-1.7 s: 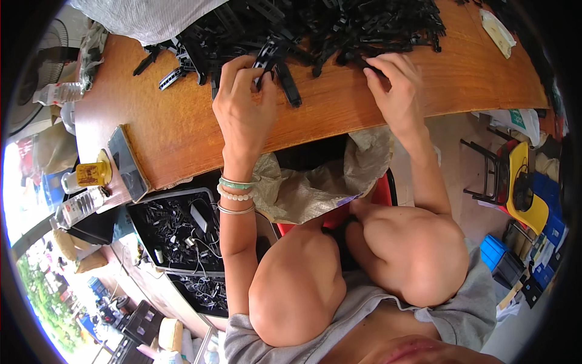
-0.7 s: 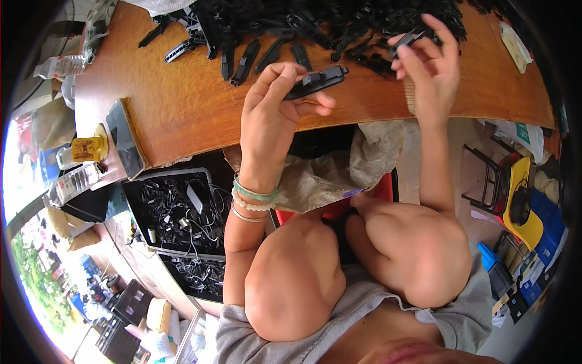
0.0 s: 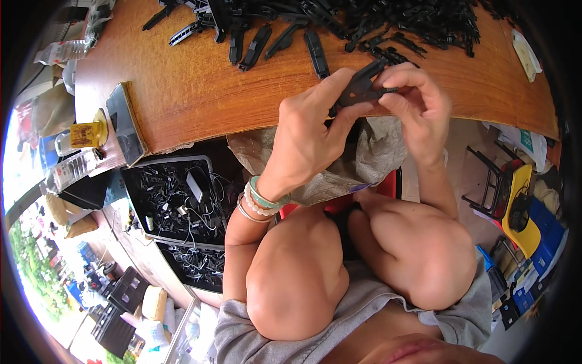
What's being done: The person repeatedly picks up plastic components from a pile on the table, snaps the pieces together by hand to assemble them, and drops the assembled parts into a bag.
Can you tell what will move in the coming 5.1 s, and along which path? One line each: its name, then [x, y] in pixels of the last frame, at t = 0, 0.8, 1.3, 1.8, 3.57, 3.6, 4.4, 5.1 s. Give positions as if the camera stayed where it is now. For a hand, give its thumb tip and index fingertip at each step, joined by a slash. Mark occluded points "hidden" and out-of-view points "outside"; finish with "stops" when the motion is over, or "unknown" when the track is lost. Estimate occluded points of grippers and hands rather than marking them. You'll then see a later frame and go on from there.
black plastic housing: [358, 84] [351, 136] hidden hidden hidden hidden hidden hidden
thin black plastic lever: [375, 94] [363, 138] hidden hidden hidden hidden hidden hidden
black plastic housing: [316, 53] [316, 53] [305, 63] [363, 85] [352, 93] [354, 94] [362, 94] [376, 98]
thin black plastic lever: [384, 55] [384, 55] [379, 63] [371, 103] [364, 108] [364, 108] [377, 104] [384, 103]
left hand: [359, 104]/[354, 74] [340, 114]/[323, 92] [317, 73]/[304, 66] [356, 95]/[357, 77] [340, 67]/[342, 72] [343, 68]/[348, 76] [361, 109]/[362, 79] [369, 108]/[372, 81]
right hand: [377, 99]/[382, 82] [361, 118]/[364, 97] [393, 76]/[392, 65] [370, 106]/[371, 93] [379, 102]/[373, 90] [375, 104]/[372, 94] [374, 101]/[381, 78] [382, 97]/[383, 81]

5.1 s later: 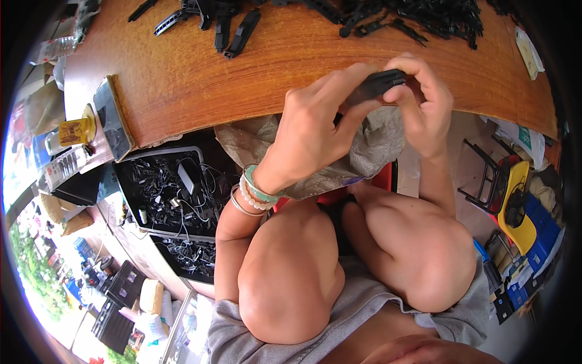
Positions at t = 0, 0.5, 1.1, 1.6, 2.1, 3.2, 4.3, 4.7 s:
black plastic housing: [373, 86] [325, 124] hidden hidden hidden hidden hidden hidden
thin black plastic lever: [382, 93] [331, 129] hidden hidden hidden hidden hidden hidden
black plastic housing: [325, 9] [321, 24] [317, 41] [356, 74] [369, 90] [369, 94] hidden hidden
thin black plastic lever: [368, 28] [368, 28] [353, 67] [375, 88] [385, 100] [380, 101] hidden hidden
black plastic housing: hidden hidden [270, 22] [270, 22] [270, 22] [270, 22] [267, 12] [351, 62]
thin black plastic lever: hidden hidden [354, 33] [354, 33] [354, 33] [354, 33] [355, 33] [366, 86]
left hand: [365, 98]/[369, 69] [322, 50]/[315, 31] [331, 43]/[325, 24] [359, 89]/[360, 72] [365, 109]/[367, 77] [370, 119]/[368, 85] [278, 38]/[283, 27] [329, 67]/[328, 56]
right hand: [380, 86]/[381, 69] [355, 97]/[354, 83] [387, 72]/[386, 62] [372, 90]/[379, 79] [372, 100]/[385, 72] [377, 102]/[381, 78] [367, 43]/[367, 34] [366, 85]/[363, 72]

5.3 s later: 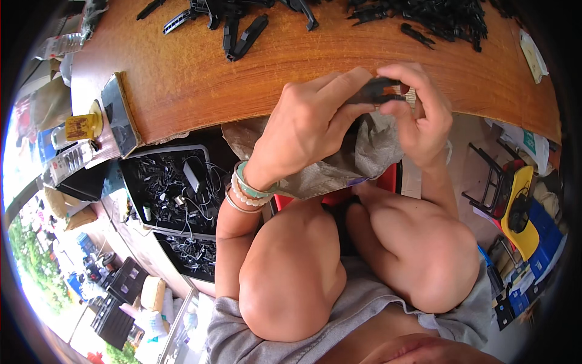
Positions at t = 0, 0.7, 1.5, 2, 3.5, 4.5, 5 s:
black plastic housing: [371, 89] [322, 126] hidden hidden hidden hidden hidden
thin black plastic lever: [387, 97] [327, 132] hidden hidden hidden hidden hidden
black plastic housing: [306, 13] [306, 13] outside [319, 37] [364, 86] hidden hidden
thin black plastic lever: [417, 35] [417, 35] [383, 34] [375, 29] [387, 91] hidden hidden
black plastic housing: [249, 36] [249, 36] [249, 36] [249, 36] [249, 36] [288, 46] [358, 70]
thin black plastic lever: hidden hidden hidden hidden [416, 32] [410, 38] [364, 86]
left hand: [362, 105]/[365, 76] [326, 44]/[317, 32] [324, 33]/[300, 23] [315, 51]/[305, 44] [359, 105]/[357, 75] [279, 47]/[265, 46] [351, 74]/[350, 65]
right hand: [376, 94]/[382, 69] [366, 94]/[366, 82] [381, 43]/[390, 39] [384, 30]/[379, 19] [370, 96]/[375, 70] [411, 50]/[413, 45] [369, 93]/[371, 79]

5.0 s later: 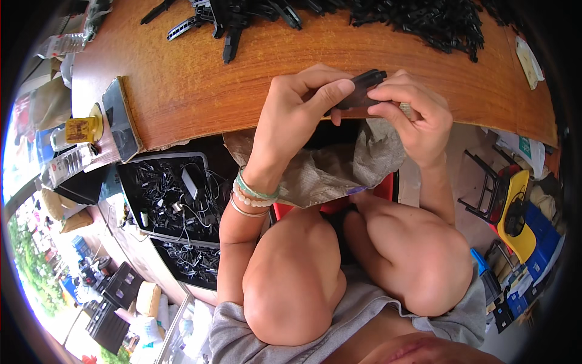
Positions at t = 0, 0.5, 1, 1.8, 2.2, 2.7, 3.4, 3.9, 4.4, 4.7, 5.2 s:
black plastic housing: [360, 84] [365, 102] [367, 108] [374, 93] [379, 93] [391, 100] hidden hidden hidden hidden hidden
thin black plastic lever: [366, 100] [383, 116] [382, 113] [385, 99] [390, 98] [396, 104] hidden hidden hidden hidden hidden
heap of black plastic parts: [253, 7] [253, 7] [253, 7] [253, 7] [253, 7] [253, 7] outside outside outside [299, 0] [295, 8]
left hand: [352, 87]/[351, 77] [361, 123]/[360, 93] [362, 123]/[363, 96] [357, 113]/[360, 83] [363, 119]/[368, 85] [384, 129]/[377, 86] outside outside [308, 24]/outside [306, 28]/outside [331, 25]/[359, 11]
right hand: [369, 105]/[371, 92] [377, 106]/[391, 74] [369, 117]/[380, 95] [364, 106]/[358, 76] [380, 98]/[366, 71] [420, 82]/[370, 80] outside outside [342, 11]/outside outside [431, 34]/[423, 23]

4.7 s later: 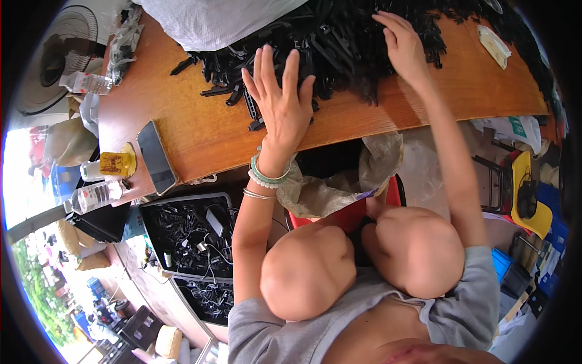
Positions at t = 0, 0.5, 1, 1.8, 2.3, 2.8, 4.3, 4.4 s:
heap of black plastic parts: [300, 56] [298, 63] [301, 88] stops
black plastic housing: hidden hidden hidden [371, 123] [368, 135] [372, 136] hidden hidden
left hand: [307, 75]/[296, 50] [324, 70]/[341, 56] [330, 49]/[337, 42] [369, 130]/[370, 120] [366, 146]/[367, 124] [372, 147]/[370, 127] [372, 123]/[376, 114] [381, 140]/[378, 120]
right hand: [383, 28]/[375, 17] [398, 57]/[390, 51] [385, 78]/[386, 74] [383, 131]/[382, 122] [377, 138]/[384, 116] [377, 141]/[380, 124] [385, 133]/[389, 123] [388, 133]/[393, 122]

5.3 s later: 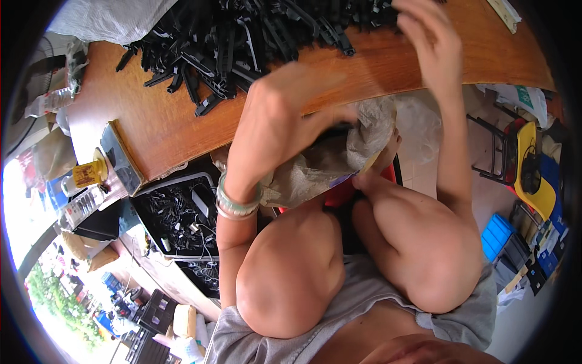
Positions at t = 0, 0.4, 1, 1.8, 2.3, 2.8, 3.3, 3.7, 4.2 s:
black plastic housing: hidden hidden [300, 17] [272, 67] [315, 77] [327, 92] [338, 105] hidden hidden
thin black plastic lever: hidden hidden hidden hidden [319, 98] [336, 104] [352, 108] hidden hidden
left hand: [324, 103]/[326, 81] [314, 71]/[310, 65] [282, 38]/[305, 16] [270, 68]/[268, 68] [291, 81]/[312, 73] [326, 119]/[316, 88] [334, 125]/[330, 97] [321, 89]/[318, 73] [295, 70]/[300, 57]
right hand: [381, 23]/[379, 14] outside [341, 7]/outside outside [339, 94]/[328, 86] [347, 106]/[344, 85] [344, 114]/[349, 86] [371, 33]/[363, 27] [346, 12]/[342, 1]

